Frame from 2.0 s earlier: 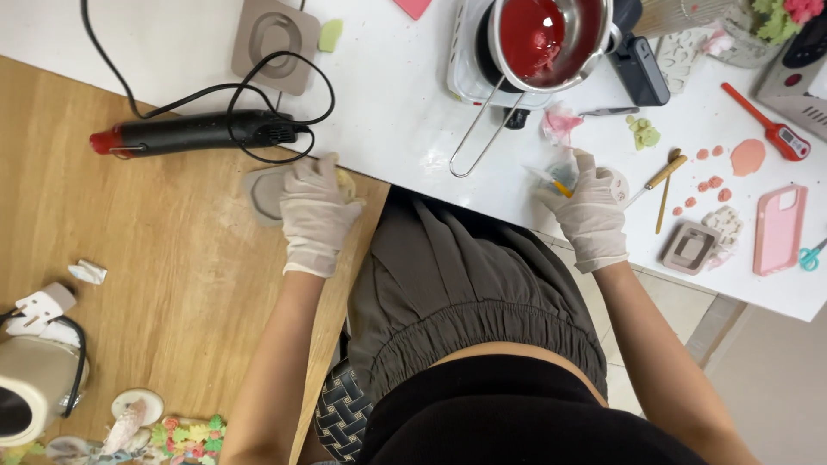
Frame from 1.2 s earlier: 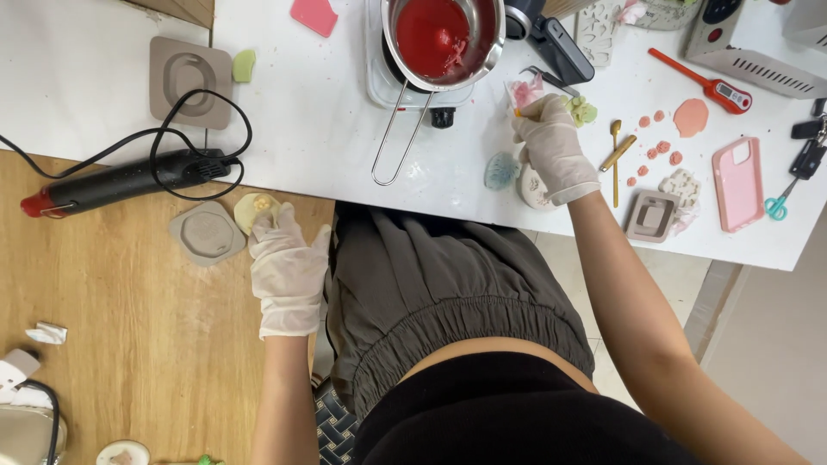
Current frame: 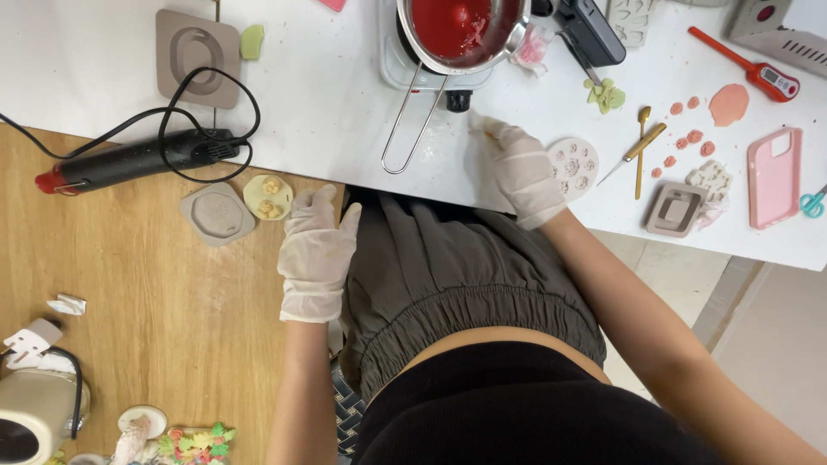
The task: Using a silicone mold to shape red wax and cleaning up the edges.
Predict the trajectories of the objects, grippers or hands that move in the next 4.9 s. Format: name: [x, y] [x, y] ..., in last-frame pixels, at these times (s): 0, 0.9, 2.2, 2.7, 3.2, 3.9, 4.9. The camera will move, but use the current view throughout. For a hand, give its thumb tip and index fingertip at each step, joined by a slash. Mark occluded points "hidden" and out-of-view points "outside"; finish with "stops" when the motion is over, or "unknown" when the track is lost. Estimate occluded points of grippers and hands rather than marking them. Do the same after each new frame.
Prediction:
yellow-handled scraper tool: [482, 125] [443, 141] [404, 125] [387, 91] [374, 62] [351, 34] [336, 65]
left hand: [355, 212]/[327, 192] [347, 207]/[324, 192] [378, 178]/[358, 156] [368, 189]/[364, 175] [352, 203]/[349, 192] stops
right hand: [485, 137]/[479, 124] [446, 157]/[438, 143] [408, 132]/[403, 122] [407, 112]/[393, 83] [387, 94]/[384, 65] [360, 42]/[366, 42] [361, 75]/[353, 51]

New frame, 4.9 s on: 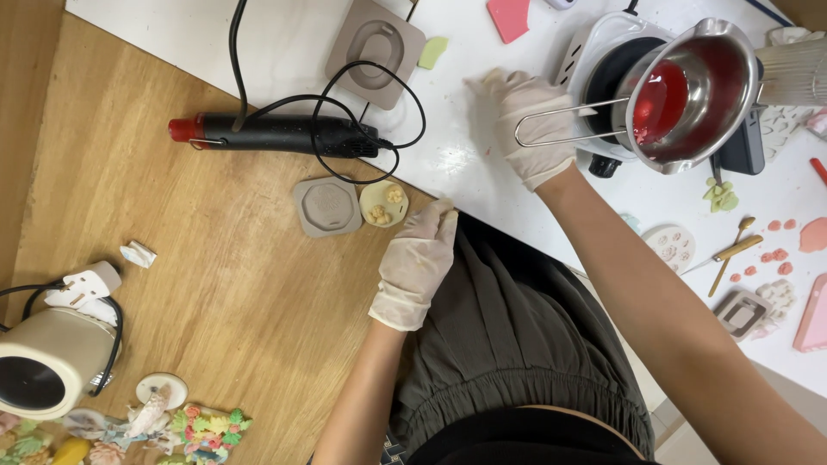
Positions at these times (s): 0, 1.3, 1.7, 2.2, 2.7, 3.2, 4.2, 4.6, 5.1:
yellow-handled scraper tool: [481, 85] [478, 138] [521, 154] [462, 143] [460, 175] [679, 190] [694, 176] [706, 168] [696, 175]
left hand: [453, 222]/[451, 207] [449, 167]/[436, 136] [444, 146]/[444, 140] [445, 153]/[432, 151] [447, 203]/[442, 147] [694, 175]/[696, 146] [696, 111]/[656, 132] [714, 152]/[702, 170] [747, 123]/[717, 162]
right hand: [501, 103]/[503, 78] [488, 140]/[498, 130] [520, 181]/[517, 167] [460, 159]/[463, 151] [463, 193]/[458, 170] [680, 197]/[664, 178] [699, 175]/[681, 167] [706, 175]/[689, 167] [690, 180]/[682, 170]

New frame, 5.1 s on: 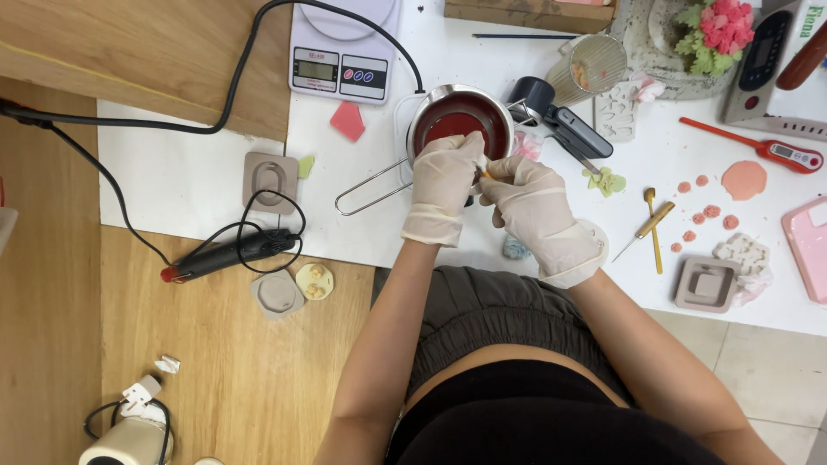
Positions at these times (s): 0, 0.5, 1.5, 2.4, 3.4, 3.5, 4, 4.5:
yellow-handled scraper tool: [488, 174] [513, 197] [462, 183] [458, 145] [571, 217] [566, 217] [567, 204] [556, 199]
steel melting pot with wire handle: [460, 132] [460, 132] [460, 132] [445, 141] [450, 128] [451, 128] [440, 127] [446, 132]
left hand: [477, 133]/[483, 162] [489, 144]/[504, 145] [407, 191]/[354, 139] [406, 209]/[378, 189] [438, 207]/[420, 222] [438, 210]/[419, 223] [435, 205]/[418, 225] [443, 211]/[430, 230]
right hand: [481, 180]/[482, 175] [502, 162]/[496, 171] [490, 175]/[472, 163] [463, 140]/[461, 128] [571, 223]/[571, 206] [567, 223]/[569, 206] [563, 210]/[567, 199] [548, 189]/[558, 182]

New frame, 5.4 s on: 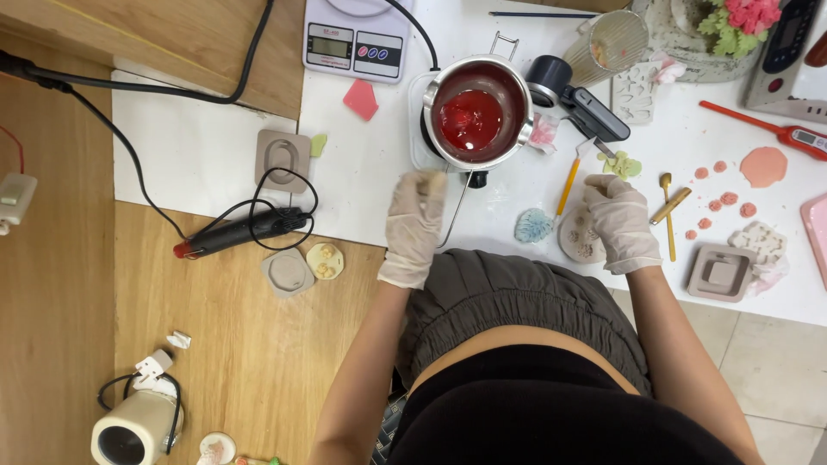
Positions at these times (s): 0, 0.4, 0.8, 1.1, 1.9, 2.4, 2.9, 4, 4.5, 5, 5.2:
steel melting pot with wire handle: [478, 114] [478, 114] [478, 114] [478, 114] [478, 114] [478, 114] [468, 109] [465, 101] [473, 104] stops
flat pink-red wax slab: [360, 99] [367, 97] [401, 113] [457, 115] [473, 109] [471, 101] [392, 106] [343, 151] [389, 124] [428, 124] [444, 130]
left hand: [450, 185]/[432, 184] [377, 119]/[362, 84] [378, 115]/[385, 102] [434, 101]/[435, 89] [457, 87]/[471, 79] [459, 76]/[474, 69] [371, 104]/[368, 85] [312, 155]/[304, 141] [371, 142]/[351, 114] [411, 147]/[407, 125] [428, 153]/[425, 127]
right hand: [587, 189]/[587, 183] [596, 196]/[597, 189] [594, 198]/[595, 191] [594, 197]/[595, 191] [591, 200]/[591, 194] [591, 205]/[592, 196] [434, 179]/[419, 183] [470, 174]/[489, 174] [478, 172]/[496, 170] [473, 177]/[486, 171] [547, 145]/[552, 139]

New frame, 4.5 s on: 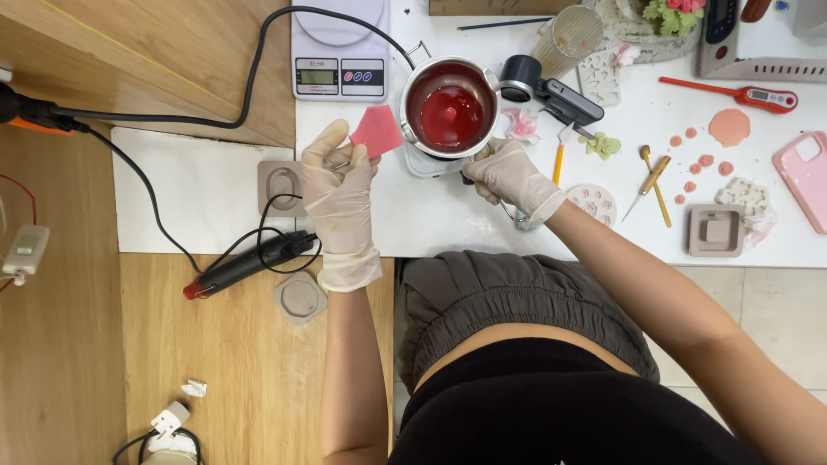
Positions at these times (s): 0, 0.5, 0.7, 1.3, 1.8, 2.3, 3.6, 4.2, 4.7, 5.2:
flat pink-red wax slab: [376, 130] [414, 125] [429, 128] [495, 144] [486, 162] [446, 143] [473, 156] [387, 146] [459, 174] [491, 171]
small pink-red wax strip: hidden hidden hidden hidden hidden hidden [555, 146] [461, 127] [451, 128] [451, 128]
left hand: [362, 148]/[340, 127] [399, 148]/[392, 131] [416, 150]/[409, 128] [517, 162]/[499, 107] [482, 175]/[484, 148] [463, 146]/[460, 127] [470, 121]/[506, 121] [413, 154]/[405, 121] [472, 181]/[463, 154] [490, 183]/[494, 171]
right hand: [464, 170]/[481, 165] [460, 173]/[471, 168] [523, 132]/[526, 128] [502, 151]/[501, 136] [484, 172]/[484, 163] [462, 147]/[457, 134] [565, 142]/[563, 128] [460, 115]/[458, 109] [466, 156]/[456, 127] [477, 172]/[473, 162]

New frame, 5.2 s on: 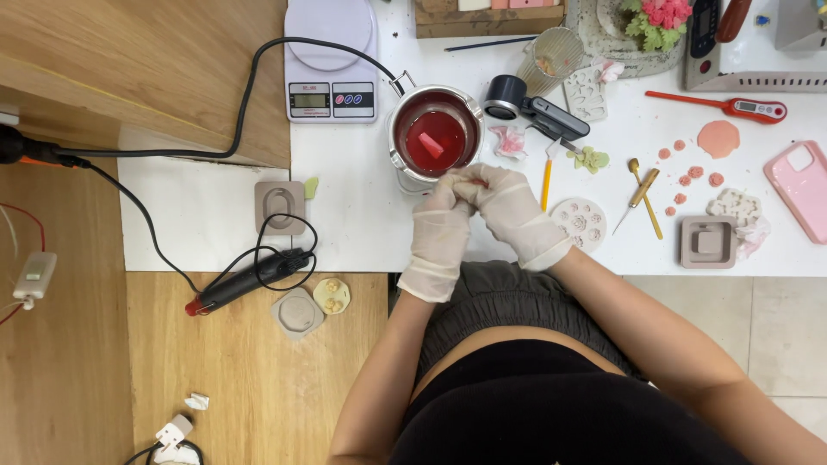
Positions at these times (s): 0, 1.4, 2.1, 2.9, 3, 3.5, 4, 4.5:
yellow-handled scraper tool: [547, 180] [547, 180] [547, 180] [507, 185] [502, 178] [524, 142] [581, 138] [675, 181]
flat pink-red wax slab: [473, 183] [447, 122] [438, 128] [429, 134] stops
black handheld torch: [539, 111] [539, 111] [539, 111] [539, 111] [539, 111] [539, 111] [557, 130] [646, 171]
left hand: [469, 196]/[472, 184] [437, 142]/[435, 123] [438, 134]/[419, 105] [400, 264]/[386, 269] [415, 267]/[400, 270] [435, 268]/[420, 262] [436, 268]/[418, 269] [584, 104]/[565, 7]
right hand: [458, 185]/[454, 176] [430, 131]/[426, 126] [567, 171]/[569, 173] [520, 193]/[527, 183] [515, 185]/[516, 176] [534, 151]/[539, 140] [568, 149]/[581, 127] [641, 187]/[661, 196]

